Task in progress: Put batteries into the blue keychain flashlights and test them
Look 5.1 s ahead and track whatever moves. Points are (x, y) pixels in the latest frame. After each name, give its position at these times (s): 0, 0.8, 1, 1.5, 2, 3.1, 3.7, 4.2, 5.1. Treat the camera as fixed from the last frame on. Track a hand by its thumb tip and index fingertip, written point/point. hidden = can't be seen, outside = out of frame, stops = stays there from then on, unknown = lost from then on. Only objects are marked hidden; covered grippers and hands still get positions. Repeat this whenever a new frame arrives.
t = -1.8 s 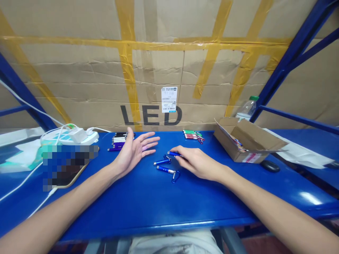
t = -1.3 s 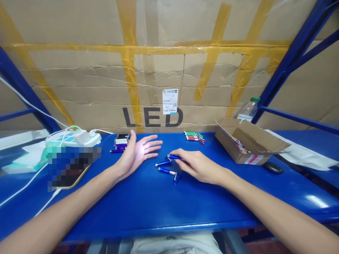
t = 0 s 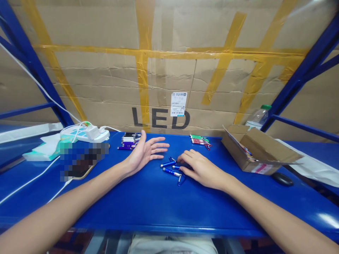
blue keychain flashlight: (179, 167) (179, 156) (178, 164) (182, 158) (180, 155) (177, 160) (177, 160) (176, 168) (176, 180)
blue keychain flashlight: (168, 164) (168, 164) (168, 164) (168, 164) (168, 164) (168, 164) (168, 164) (168, 164) (175, 168)
right hand: (180, 168)/(179, 166) (180, 162)/(173, 157) (178, 164)/(172, 163) (181, 160)/(178, 160) (182, 161)/(175, 156) (180, 164)/(172, 159) (180, 166)/(172, 161) (179, 173)/(171, 169) (175, 170)/(170, 167)

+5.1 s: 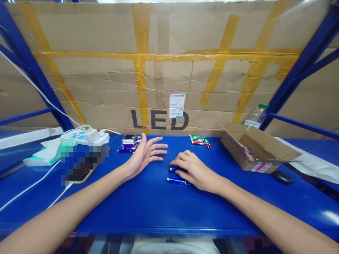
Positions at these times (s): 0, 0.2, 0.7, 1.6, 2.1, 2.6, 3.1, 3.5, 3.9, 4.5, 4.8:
blue keychain flashlight: (175, 169) (177, 162) (179, 160) (177, 164) (177, 163) (178, 168) (177, 168) (178, 164) (179, 160) (183, 172) (180, 175)
blue keychain flashlight: (179, 171) (179, 171) (179, 171) (179, 171) (179, 171) (179, 171) (179, 171) (179, 171) (179, 171) (182, 176) (179, 178)
left hand: (146, 131)/(165, 138) (146, 130)/(165, 137) (142, 129)/(163, 136) (144, 130)/(164, 137) (144, 129)/(165, 137) (145, 130)/(165, 138) (145, 130)/(165, 138) (146, 130)/(165, 138) (147, 131)/(167, 139) (180, 188)/(189, 169) (177, 185)/(184, 178)
right hand: (176, 171)/(170, 168) (179, 163)/(173, 163) (180, 164)/(174, 161) (180, 170)/(171, 163) (180, 170)/(170, 160) (179, 172)/(172, 166) (178, 173)/(172, 167) (180, 167)/(178, 167) (181, 163)/(180, 163) (195, 156)/(192, 157) (194, 159)/(194, 163)

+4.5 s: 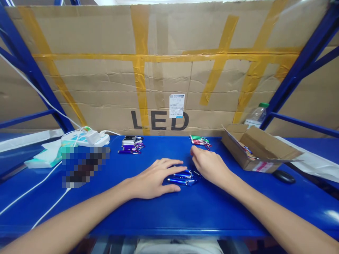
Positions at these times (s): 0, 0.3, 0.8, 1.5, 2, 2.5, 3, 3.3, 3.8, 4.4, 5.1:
blue keychain flashlight: (177, 181) (177, 182) (167, 175) (150, 177) (126, 163) (125, 159) stops
blue keychain flashlight: (183, 173) (180, 176) (168, 170) (151, 172) (128, 159) (126, 156) stops
blue keychain flashlight: (182, 177) (178, 179) (168, 172) (151, 174) (127, 160) (125, 157) stops
bunch of red keychain flashlights: (199, 143) (199, 143) (199, 143) (199, 143) (199, 143) (196, 142) (196, 144) (184, 155) (186, 156) (186, 155) (188, 152)
left hand: (180, 189)/(189, 169) (177, 185)/(184, 179) (169, 179)/(174, 171) (151, 178)/(158, 174) (130, 163)/(134, 159) (167, 162)/(170, 157) (165, 153)/(167, 153) (165, 156)/(168, 154) (167, 160)/(169, 159) (167, 163)/(170, 162) (168, 165)/(171, 164)
right hand: (195, 156)/(192, 157) (194, 160)/(194, 163) (186, 162)/(186, 167) (190, 157)/(190, 159) (193, 152)/(193, 154) (203, 145)/(196, 139) (200, 146)/(195, 143) (186, 157)/(183, 155) (187, 157)/(183, 155) (187, 156)/(182, 152) (190, 155)/(191, 154)

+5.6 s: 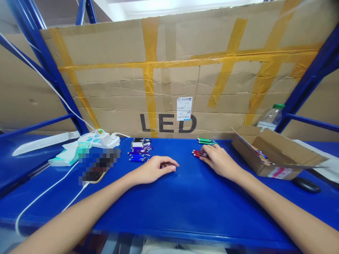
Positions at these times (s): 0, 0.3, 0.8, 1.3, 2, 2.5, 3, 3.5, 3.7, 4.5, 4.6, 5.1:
blue keychain flashlight: (136, 160) (136, 160) (136, 160) (136, 160) (136, 160) (136, 160) (136, 160) (136, 160) (141, 160) (151, 164) (161, 168) (182, 172)
blue keychain flashlight: (136, 157) (136, 157) (136, 157) (136, 157) (136, 157) (136, 157) (136, 157) (136, 157) (142, 157) (152, 161) (162, 164) (182, 168)
blue keychain flashlight: (136, 159) (136, 159) (136, 159) (136, 159) (136, 159) (136, 159) (136, 159) (136, 159) (142, 158) (152, 162) (162, 166) (182, 170)
bunch of red keychain flashlights: (199, 154) (199, 154) (199, 154) (202, 152) (203, 148) (204, 147) stops
left hand: (177, 167)/(179, 167) (177, 168)/(179, 167) (177, 168)/(179, 167) (173, 166)/(175, 167) (175, 173)/(174, 175) (174, 174)/(173, 175) (174, 174)/(173, 175) (145, 151)/(144, 151) (133, 155)/(136, 152) (143, 166)/(147, 162) (152, 169)/(156, 165) (179, 177)/(179, 168)
right hand: (201, 156)/(203, 156) (201, 156)/(204, 156) (201, 156)/(204, 156) (204, 153)/(205, 155) (208, 148)/(207, 151) (209, 147)/(207, 148) (209, 147)/(208, 146) (210, 148)/(212, 145) (211, 148)/(212, 145) (207, 148)/(206, 145) (198, 151)/(196, 149) (182, 175)/(183, 171)

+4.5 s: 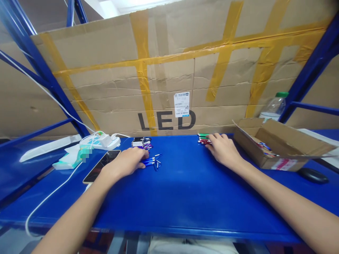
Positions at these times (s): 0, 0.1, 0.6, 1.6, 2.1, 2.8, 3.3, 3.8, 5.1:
blue keychain flashlight: (148, 164) (157, 167) (179, 170) (208, 149) (207, 148) hidden hidden (209, 148) (209, 148)
blue keychain flashlight: (148, 160) (158, 163) (179, 166) (208, 146) (207, 146) hidden hidden (210, 146) (210, 146)
blue keychain flashlight: (148, 162) (158, 165) (179, 167) (208, 147) (207, 147) hidden hidden (210, 146) (210, 146)
bunch of purple keychain flashlights: (145, 148) (145, 148) (145, 148) (142, 150) (142, 151) (145, 153) (176, 171) (176, 168) (176, 168)
left hand: (143, 165)/(147, 161) (152, 168)/(156, 163) (179, 174)/(179, 165) (133, 152)/(140, 149) (134, 154)/(139, 151) (140, 158)/(145, 152) (177, 177)/(182, 169) (176, 174)/(178, 162) (181, 169)/(180, 164)
right hand: (207, 143)/(207, 141) (197, 147)/(196, 145) (182, 172)/(183, 168) (211, 148)/(210, 148) (207, 147)/(206, 145) (203, 150)/(203, 150) (189, 158)/(188, 158) (194, 180)/(202, 173) (182, 174)/(177, 169)

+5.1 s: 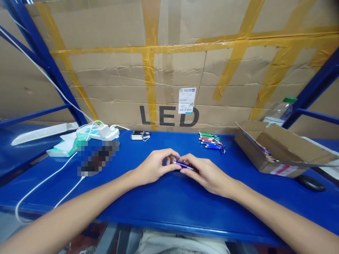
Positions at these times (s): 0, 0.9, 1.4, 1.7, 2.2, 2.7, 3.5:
left hand: (182, 166)/(181, 161) (175, 158)/(177, 156) (179, 164)/(179, 162) (184, 166)/(179, 164) (185, 169)/(183, 166) (183, 172)/(181, 170) (180, 173)/(183, 170)
right hand: (183, 171)/(178, 165) (187, 160)/(177, 159) (189, 166)/(178, 151) (188, 164)/(180, 158) (188, 165)/(191, 170) (187, 166)/(190, 175) (190, 169)/(201, 179)

